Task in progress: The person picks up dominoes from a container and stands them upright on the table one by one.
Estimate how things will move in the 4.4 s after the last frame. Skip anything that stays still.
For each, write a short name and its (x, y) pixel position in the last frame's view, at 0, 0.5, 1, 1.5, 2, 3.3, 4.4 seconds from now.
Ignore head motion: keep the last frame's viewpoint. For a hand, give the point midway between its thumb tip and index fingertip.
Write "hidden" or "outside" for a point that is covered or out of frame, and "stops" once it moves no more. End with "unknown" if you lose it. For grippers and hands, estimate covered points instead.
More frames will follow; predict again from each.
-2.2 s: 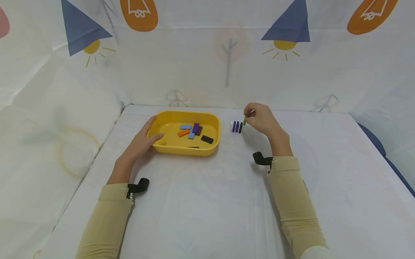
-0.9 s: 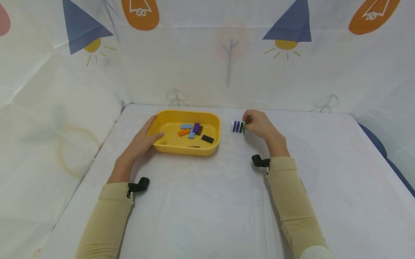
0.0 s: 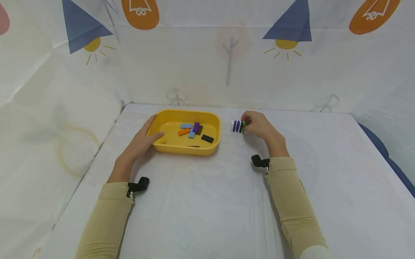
right hand: (246, 125) (246, 124) (247, 119) (242, 114) (232, 115) (200, 131) (201, 141)

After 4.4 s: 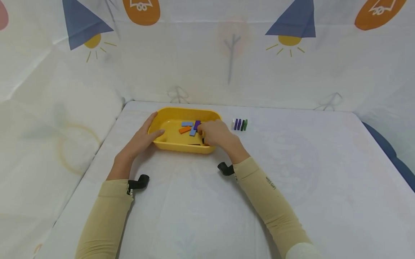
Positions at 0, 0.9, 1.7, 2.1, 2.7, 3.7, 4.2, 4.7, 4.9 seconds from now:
black domino: (204, 140) (203, 138) (203, 135) (203, 134) (203, 129) (212, 120) (219, 114) (228, 110) (231, 110)
right hand: (203, 139) (205, 140) (204, 138) (204, 137) (202, 131) (210, 121) (219, 116) (229, 111) (231, 110)

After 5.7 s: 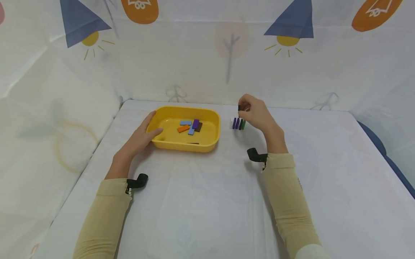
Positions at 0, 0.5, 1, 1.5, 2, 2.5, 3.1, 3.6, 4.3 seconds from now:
black domino: (239, 109) (244, 111) (247, 113) (249, 115) (248, 120) (247, 124) stops
right hand: (241, 108) (246, 109) (251, 110) (253, 112) (252, 116) (250, 121) (251, 123) (250, 123) (249, 118)

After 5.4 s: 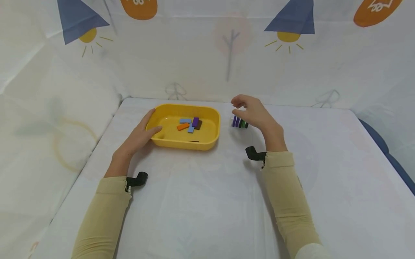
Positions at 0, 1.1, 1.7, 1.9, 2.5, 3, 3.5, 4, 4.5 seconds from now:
dark brown domino: (193, 141) (193, 141) (193, 141) (194, 141) (191, 140) (192, 138) (193, 138) (192, 135) (194, 127)
right hand: (233, 106) (198, 127) (195, 141) (196, 142) (195, 140) (194, 138) (193, 139) (194, 138) (190, 130)

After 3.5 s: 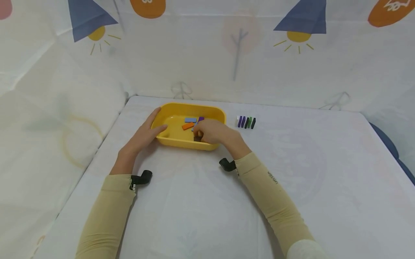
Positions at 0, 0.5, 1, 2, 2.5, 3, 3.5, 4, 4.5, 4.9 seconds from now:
dark brown domino: (198, 138) (198, 135) (200, 127) (216, 114) (227, 112) (241, 111) (255, 109) (260, 112) (264, 118) (261, 121)
right hand: (198, 139) (199, 138) (196, 130) (212, 116) (223, 114) (238, 111) (252, 110) (258, 112) (265, 115) (263, 119)

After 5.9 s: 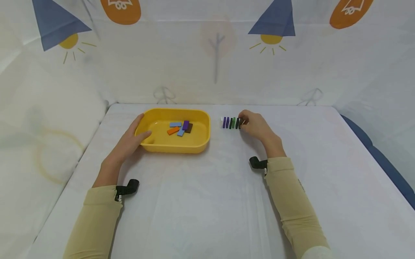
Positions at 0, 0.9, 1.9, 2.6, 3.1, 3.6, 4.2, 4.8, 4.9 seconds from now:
purple domino: (186, 125) (186, 125) (186, 125) (186, 126) (186, 128) (188, 129) (188, 130) (191, 119) (192, 117)
right hand: (242, 122) (231, 111) (197, 121) (189, 127) (187, 130) (189, 132) (188, 134) (190, 123) (191, 121)

